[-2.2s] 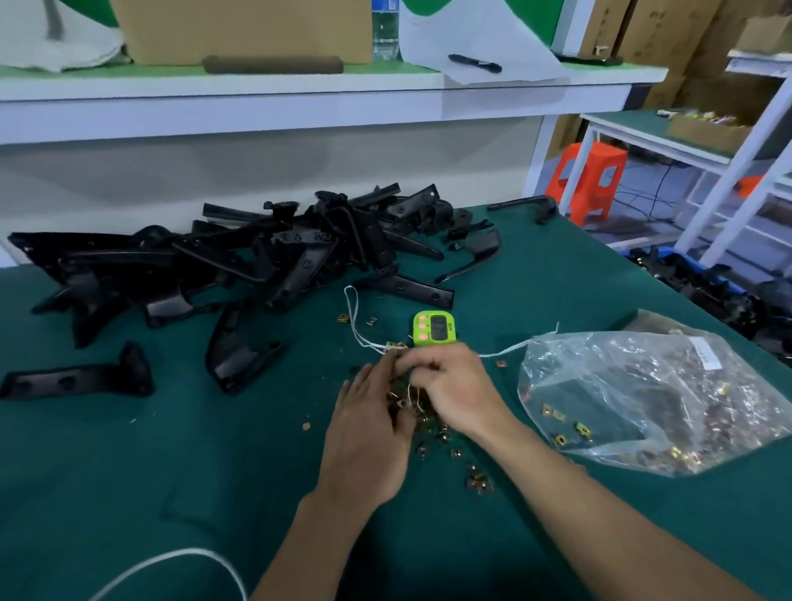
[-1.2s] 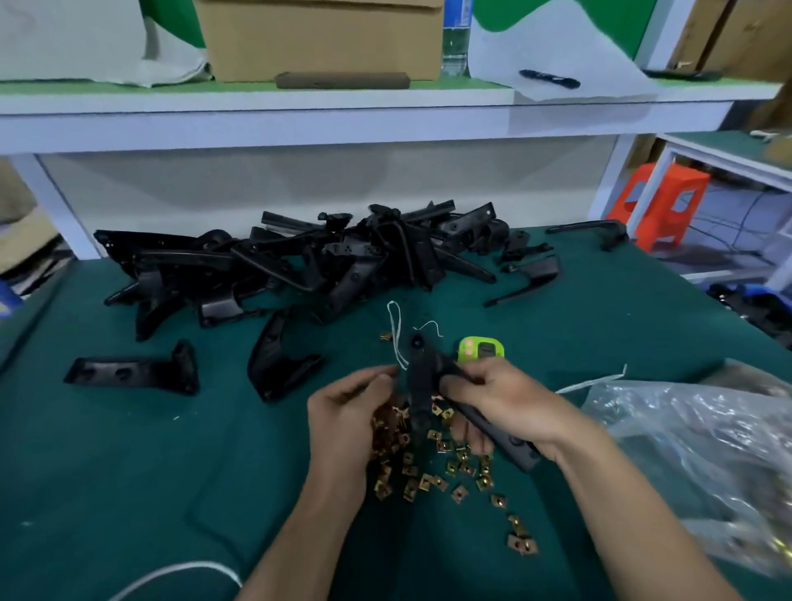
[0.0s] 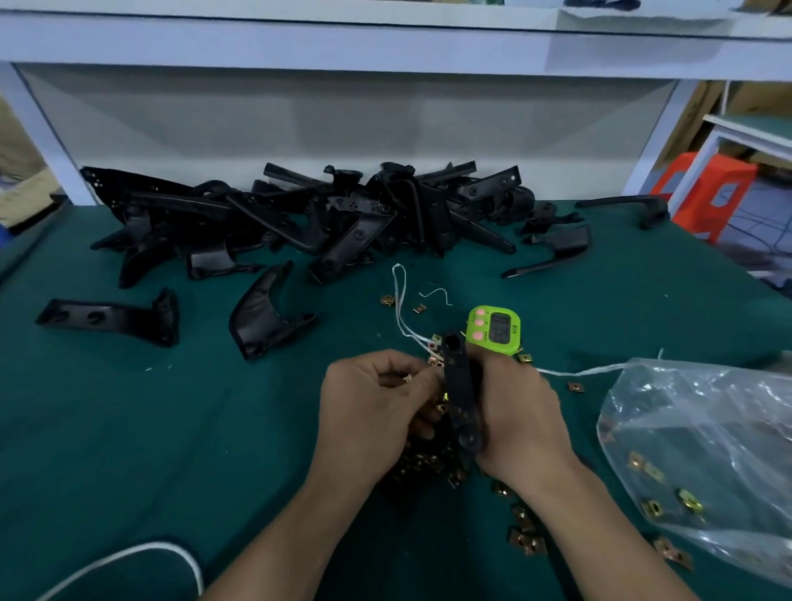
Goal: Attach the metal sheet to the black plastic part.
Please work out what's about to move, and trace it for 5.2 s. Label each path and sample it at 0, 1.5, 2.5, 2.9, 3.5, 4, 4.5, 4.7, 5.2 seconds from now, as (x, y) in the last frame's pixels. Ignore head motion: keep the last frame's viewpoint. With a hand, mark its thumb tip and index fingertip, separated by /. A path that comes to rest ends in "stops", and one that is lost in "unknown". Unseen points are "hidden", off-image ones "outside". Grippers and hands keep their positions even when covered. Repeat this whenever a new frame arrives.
black plastic bracket: (463, 390) (464, 406) (447, 401) (437, 407) (435, 410) (432, 413) (423, 419) (426, 419) (435, 416)
small brass metal clip: (410, 378) (442, 386) hidden hidden hidden hidden hidden hidden (417, 382)
left hand: (440, 369)/(437, 381) (434, 383)/(439, 384) (425, 379)/(440, 386) (414, 383)/(432, 395) (415, 385)/(419, 399) (403, 388)/(420, 405) (402, 390)/(409, 407) (405, 390)/(415, 405) (416, 380)/(420, 400)
right hand: (457, 409)/(444, 372) (473, 400)/(450, 349) (454, 426)/(452, 386) (457, 418)/(448, 386) (456, 411)/(443, 380) (457, 413)/(444, 379) (450, 420)/(438, 382) (449, 425)/(435, 387) (451, 421)/(447, 385)

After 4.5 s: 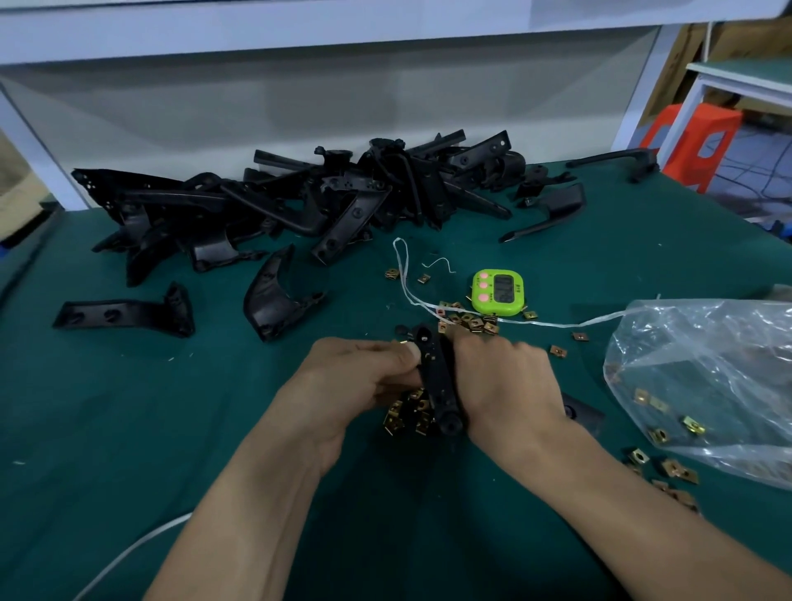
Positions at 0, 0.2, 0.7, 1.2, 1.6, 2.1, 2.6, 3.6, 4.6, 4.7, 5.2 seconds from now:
black plastic bracket: (441, 378) (444, 377) (452, 374) (459, 376) (471, 355) (502, 339) (498, 342) (490, 347) (480, 351) (476, 345) (502, 371)
small brass metal clip: hidden hidden (432, 342) (445, 350) (463, 325) (492, 308) (489, 310) (480, 317) (465, 323) (455, 324) (452, 329)
small brass metal clip: hidden hidden hidden hidden hidden hidden (420, 343) (479, 369) hidden hidden hidden
left hand: (419, 351)/(428, 365) (422, 350)/(434, 362) (431, 340)/(438, 358) (444, 337)/(459, 360) (442, 313)/(454, 350) (453, 384)/(458, 369) (442, 359)/(452, 352) (473, 342)/(484, 379) (480, 366)/(488, 392) (466, 364)/(471, 391) (459, 360)/(463, 380)
right hand: (465, 378)/(451, 343) (465, 382)/(448, 348) (466, 379)/(459, 345) (453, 384)/(447, 353) (471, 366)/(465, 334) (495, 362)/(506, 352) (496, 363)/(505, 352) (484, 367)/(492, 348) (478, 371)/(475, 335) (473, 363)/(472, 331) (456, 338)/(450, 340)

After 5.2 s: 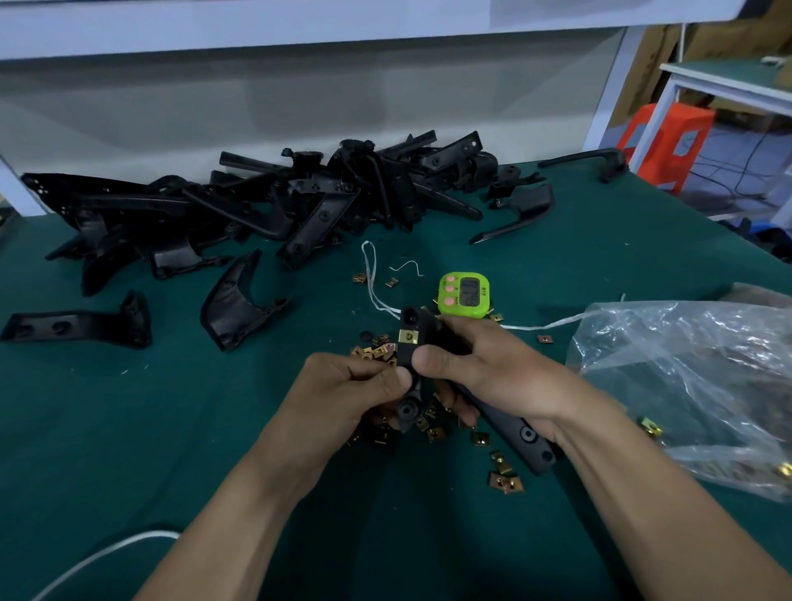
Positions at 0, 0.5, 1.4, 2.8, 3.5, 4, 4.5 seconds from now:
black plastic bracket: (458, 378) (455, 377) (465, 375) (453, 368) (459, 360) (451, 363) (453, 366)
small brass metal clip: (408, 336) (410, 330) (418, 329) (411, 313) (420, 301) (411, 313) (408, 321)
small brass metal clip: hidden hidden hidden hidden (405, 344) (399, 354) (397, 361)
left hand: (413, 369)/(419, 388) (409, 341)/(429, 376) (401, 364)/(410, 368) (405, 354)/(419, 372) (395, 350)/(421, 356) (402, 362)/(424, 369) (405, 364)/(421, 385)
right hand: (410, 346)/(408, 347) (415, 338)/(415, 356) (419, 339)/(425, 353) (410, 324)/(416, 344) (419, 307)/(412, 322) (412, 320)/(419, 339) (406, 331)/(418, 342)

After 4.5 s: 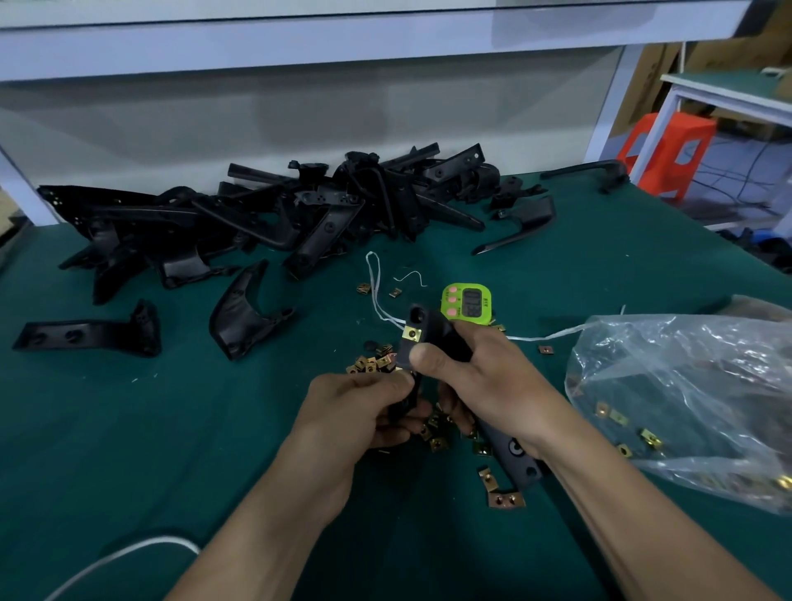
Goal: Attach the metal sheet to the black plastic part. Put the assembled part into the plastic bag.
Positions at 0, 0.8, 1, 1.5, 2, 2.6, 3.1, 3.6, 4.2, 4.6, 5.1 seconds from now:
black plastic bracket: (455, 378) (455, 376) (453, 375) (450, 370) (634, 374) outside hidden hidden hidden hidden hidden
black plastic bracket: (526, 217) (526, 217) (526, 217) (526, 217) (526, 217) (526, 217) (526, 217) (526, 217) (506, 201) (505, 228) (426, 342)
small brass metal clip: (412, 333) (419, 317) (417, 318) (406, 310) (561, 294) hidden hidden hidden hidden hidden hidden
small brass metal clip: (401, 372) (404, 357) (403, 359) (390, 349) hidden hidden hidden hidden hidden hidden hidden
left hand: (409, 375)/(424, 396) (418, 373)/(424, 380) (422, 368)/(421, 393) (409, 353)/(425, 353) (567, 316)/(602, 298) outside (557, 299)/(582, 285) (340, 368)/(331, 349) (365, 377)/(366, 359) (366, 382)/(373, 376) (338, 355)/(361, 353)
right hand: (410, 343)/(421, 353) (419, 324)/(423, 349) (418, 325)/(422, 349) (420, 341)/(410, 332) (645, 420)/(625, 360) outside outside (468, 275)/(454, 258) (494, 259)/(502, 255) (518, 267)/(526, 244) (429, 367)/(450, 350)

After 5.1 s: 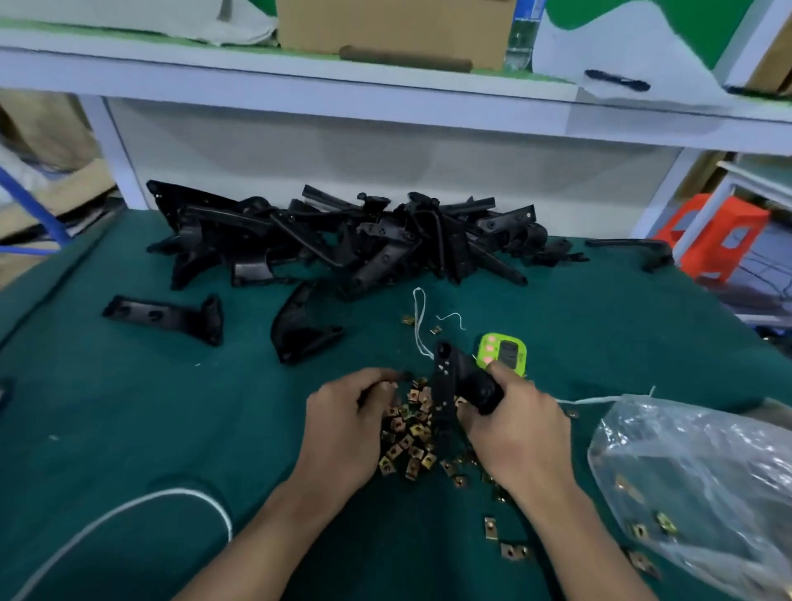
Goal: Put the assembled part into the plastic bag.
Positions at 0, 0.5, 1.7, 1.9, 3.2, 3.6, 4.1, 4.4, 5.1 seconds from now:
black plastic bracket: (460, 384) (458, 391) (449, 433) (451, 434) hidden (463, 429) (467, 420) (459, 416) (488, 419)
small brass metal clip: hidden hidden hidden hidden hidden (401, 427) (419, 432) (424, 421) (432, 448)
left hand: (382, 381)/(404, 383) (394, 391)/(407, 387) (417, 414)/(424, 417) (414, 413)/(424, 420) (415, 416)/(425, 410) (417, 434)/(427, 422) (415, 447)/(418, 433) (422, 439)/(409, 425) (418, 463)/(421, 454)
right hand: (461, 408)/(484, 397) (459, 413)/(480, 401) (434, 423)/(454, 437) (435, 419)/(446, 433) unknown

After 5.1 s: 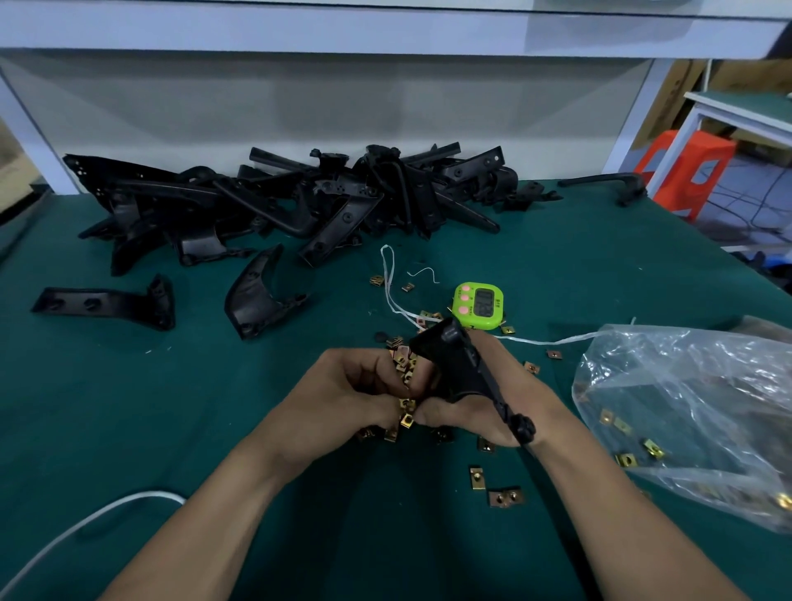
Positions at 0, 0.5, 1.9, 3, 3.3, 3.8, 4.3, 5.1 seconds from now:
black plastic bracket: (465, 367) (471, 352) (493, 339) (492, 377) (479, 368) (461, 356) (448, 359) (439, 362)
small brass metal clip: (407, 404) (403, 386) (416, 371) (422, 401) (421, 425) (396, 357) (408, 374) (403, 352)
left hand: (394, 421)/(395, 411) (394, 400)/(401, 392) (412, 379)/(414, 355) (422, 417)/(414, 413) (422, 448)/(418, 429) (395, 367)/(407, 360) (405, 377)/(405, 374) (394, 355)/(409, 348)
right hand: (395, 398)/(403, 374) (409, 389)/(413, 371) (420, 376)/(431, 364) (450, 361)/(442, 390) unknown

